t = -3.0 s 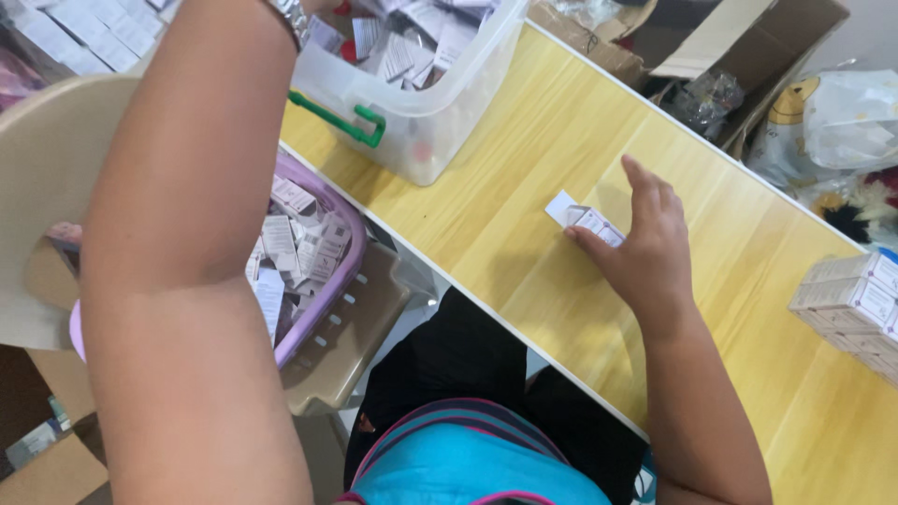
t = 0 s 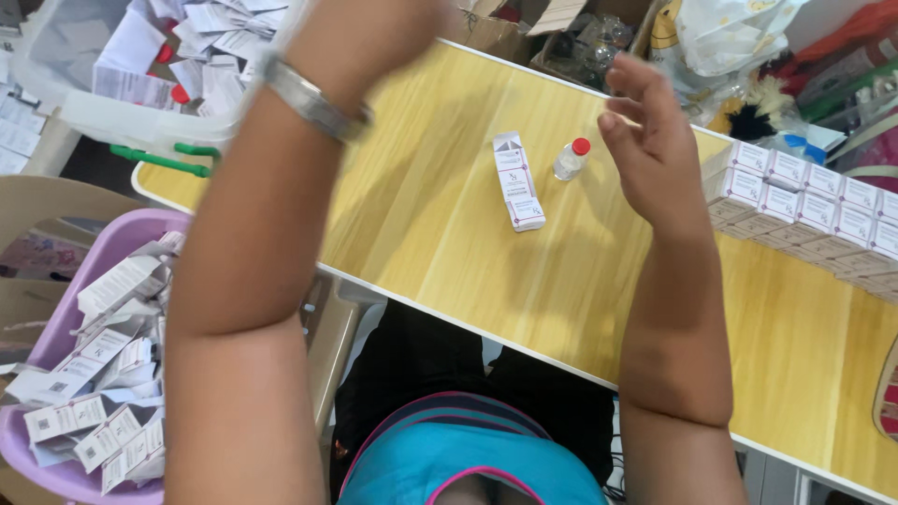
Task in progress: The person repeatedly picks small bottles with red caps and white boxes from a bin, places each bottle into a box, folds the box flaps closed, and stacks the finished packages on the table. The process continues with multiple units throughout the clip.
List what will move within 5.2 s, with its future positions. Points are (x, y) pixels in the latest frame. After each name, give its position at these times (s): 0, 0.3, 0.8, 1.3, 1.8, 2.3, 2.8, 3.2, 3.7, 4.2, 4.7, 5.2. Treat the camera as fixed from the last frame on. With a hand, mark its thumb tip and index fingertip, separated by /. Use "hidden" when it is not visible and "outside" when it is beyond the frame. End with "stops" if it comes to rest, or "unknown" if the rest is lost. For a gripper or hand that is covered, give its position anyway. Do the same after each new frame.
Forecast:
white medicine box: (518, 185) (518, 185) (537, 153) (559, 29) (634, 61) (628, 41) (620, 47) outside (556, 72) (562, 75) (580, 88) (621, 135)
small red-capped bottle: (571, 159) (571, 159) (571, 159) (571, 159) (571, 159) (571, 159) (571, 159) (571, 159) (571, 159) (571, 159) (594, 155) (662, 97)
folded paper leaflet: hidden (595, 109) (590, 152) (583, 137) hidden hidden hidden (595, 105) (595, 105) (610, 101) (601, 126) (675, 40)
right hand: (590, 125)/(615, 69) (603, 115)/(608, 100) (607, 163)/(582, 138) (616, 160)/(594, 137) (620, 93)/(656, 69) (630, 93)/(660, 69) (611, 97)/(628, 79) (599, 104)/(599, 86) (605, 140)/(613, 107) (605, 139)/(595, 123) (579, 173)/(585, 142) (631, 108)/(655, 73)

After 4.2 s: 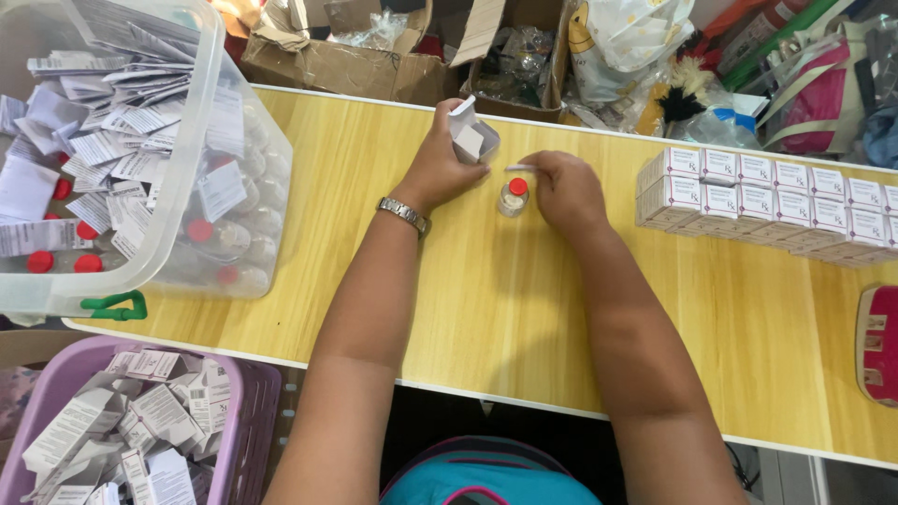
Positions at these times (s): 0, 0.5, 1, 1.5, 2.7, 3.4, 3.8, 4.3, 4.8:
white medicine box: (473, 137) (493, 146) (544, 187) (548, 176) (540, 166) (534, 158) stops
small red-capped bottle: (514, 196) (529, 197) (575, 144) (564, 163) (555, 146) (542, 147) (544, 155) (526, 157) (530, 162)
folded paper leaflet: (521, 167) (513, 205) (546, 148) (543, 174) (540, 149) (532, 157) (528, 162) hidden hidden
left hand: (491, 167)/(468, 103) (494, 167)/(476, 124) (544, 207)/(547, 156) (539, 203)/(532, 157) (543, 182)/(529, 141) (530, 174)/(527, 111) (529, 184)/(520, 124) (524, 180)/(513, 127) (522, 182)/(523, 142)
right hand: (535, 179)/(523, 165) (515, 225)/(515, 191) (544, 167)/(560, 127) (536, 188)/(556, 157) (525, 163)/(558, 139) (533, 164)/(547, 135) (533, 175)/(552, 152) (512, 188)/(536, 151) (516, 186)/(543, 150)

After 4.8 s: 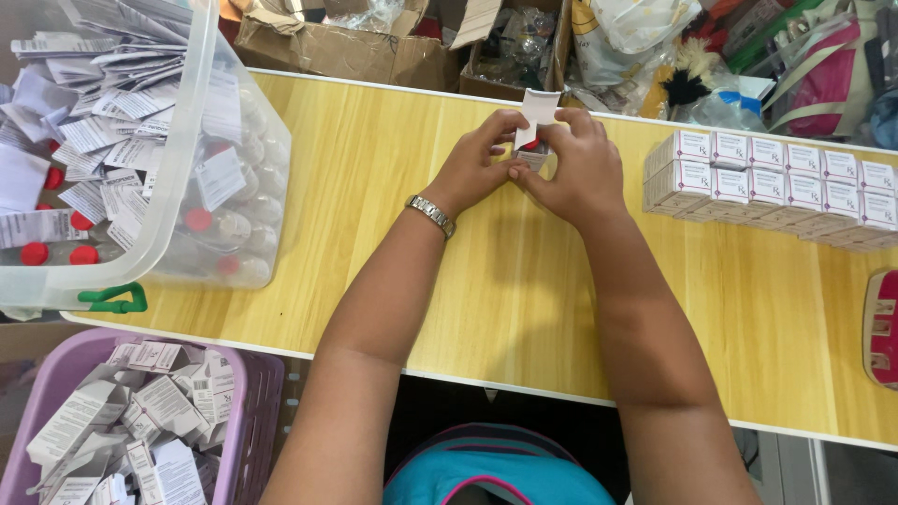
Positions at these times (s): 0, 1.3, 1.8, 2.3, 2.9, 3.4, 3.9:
white medicine box: (530, 146) (531, 148) (563, 139) (648, 144) (651, 174) stops
left hand: (521, 166)/(522, 125) (526, 163)/(516, 119) (550, 158)/(549, 122) (635, 157)/(631, 124) (453, 303)/(476, 255) (102, 188)/(97, 153) (15, 163)/outside
right hand: (515, 170)/(542, 133) (534, 148)/(531, 141) (465, 227)/(462, 183) (484, 252)/(474, 198) (468, 303)/(440, 243) (371, 348)/(345, 316) (348, 296)/(326, 238)

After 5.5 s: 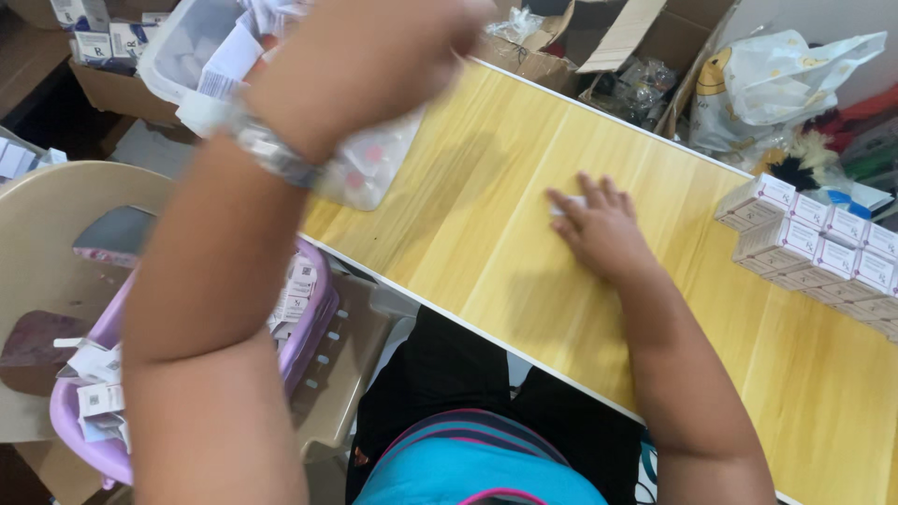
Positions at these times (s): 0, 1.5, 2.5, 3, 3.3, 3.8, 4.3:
folded paper leaflet: (567, 206) (632, 218) stops
small red-capped bottle: hidden (553, 228) (609, 242) (654, 275) stops
white medicine box: hidden hidden (506, 147) (642, 159) (663, 198) (662, 208) (672, 211)
right hand: (552, 225)/(549, 194) (474, 293)/(452, 267) (595, 261)/(600, 219) (691, 233)/(734, 175) (632, 226)/(688, 151) (638, 233)/(679, 164) (643, 232)/(703, 187)

